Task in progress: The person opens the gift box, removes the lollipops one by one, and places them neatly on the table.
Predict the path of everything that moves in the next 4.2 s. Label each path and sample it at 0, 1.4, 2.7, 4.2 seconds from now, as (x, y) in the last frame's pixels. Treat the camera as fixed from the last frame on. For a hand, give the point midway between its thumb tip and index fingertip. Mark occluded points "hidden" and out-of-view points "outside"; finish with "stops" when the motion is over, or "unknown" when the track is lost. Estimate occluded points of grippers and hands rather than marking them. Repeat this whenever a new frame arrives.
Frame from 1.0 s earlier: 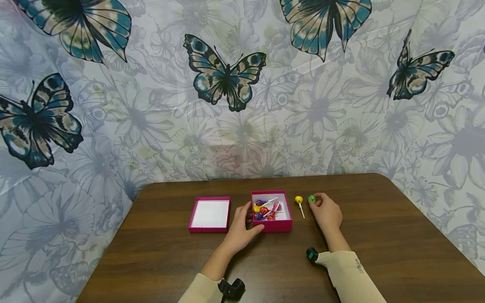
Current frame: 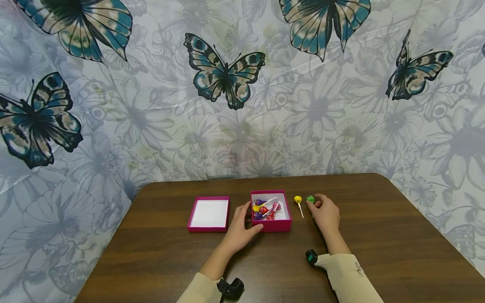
right hand: (313, 200) (314, 190) (279, 204) (268, 216)

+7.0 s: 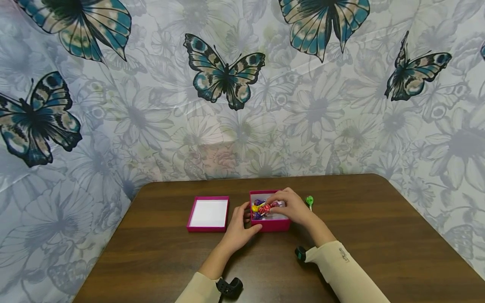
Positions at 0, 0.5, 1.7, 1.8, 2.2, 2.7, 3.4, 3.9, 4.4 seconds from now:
red lollipop: (267, 208) (268, 204) (278, 193) (283, 192) (301, 184) (313, 184) (327, 194) (325, 199) (326, 201)
right hand: (267, 208) (269, 204) (281, 192) (285, 191) (305, 184) (317, 183) (330, 193) (328, 198) (327, 202)

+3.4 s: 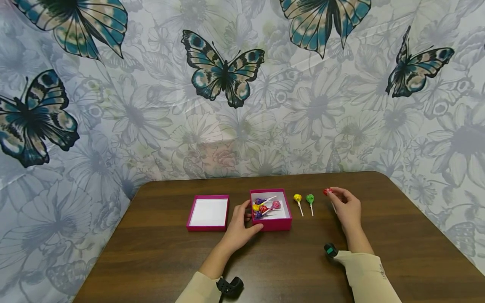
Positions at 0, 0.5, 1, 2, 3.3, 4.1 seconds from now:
right hand: (331, 192) (329, 197) (328, 200) (327, 198) (328, 184) (292, 192)

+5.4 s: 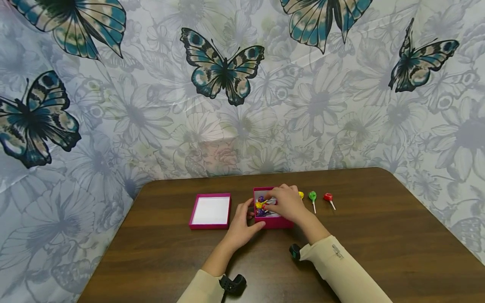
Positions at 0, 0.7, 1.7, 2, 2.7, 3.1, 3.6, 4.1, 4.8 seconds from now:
red lollipop: (265, 206) (265, 207) (264, 207) (265, 206) (264, 203) (262, 200) (264, 194) (275, 182) (309, 174)
right hand: (263, 206) (263, 210) (263, 209) (263, 209) (263, 204) (263, 200) (265, 193) (276, 182) (309, 174)

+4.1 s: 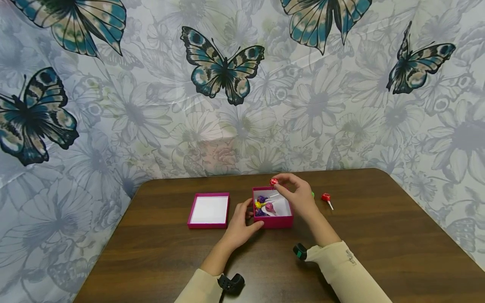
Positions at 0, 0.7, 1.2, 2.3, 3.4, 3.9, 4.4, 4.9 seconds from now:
red lollipop: (274, 182) (307, 174) (326, 179) (338, 191) (336, 194) stops
right hand: (275, 182) (308, 174) (327, 177) (341, 190) (339, 192) (339, 191) (341, 192) (339, 188)

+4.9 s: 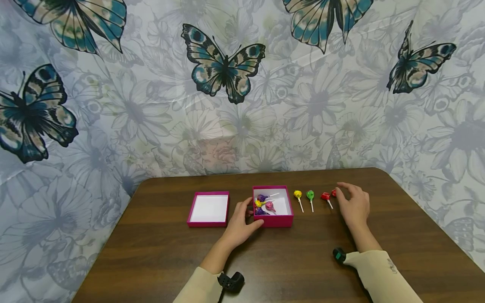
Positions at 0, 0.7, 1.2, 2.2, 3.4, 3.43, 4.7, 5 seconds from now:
pink lollipop: (270, 205) (270, 205) (270, 205) (269, 205) (268, 204) (268, 204) (286, 179) (305, 178)
right hand: (339, 187) (308, 182) (282, 189) (266, 204) (265, 207) (265, 206) (287, 180) (306, 178)

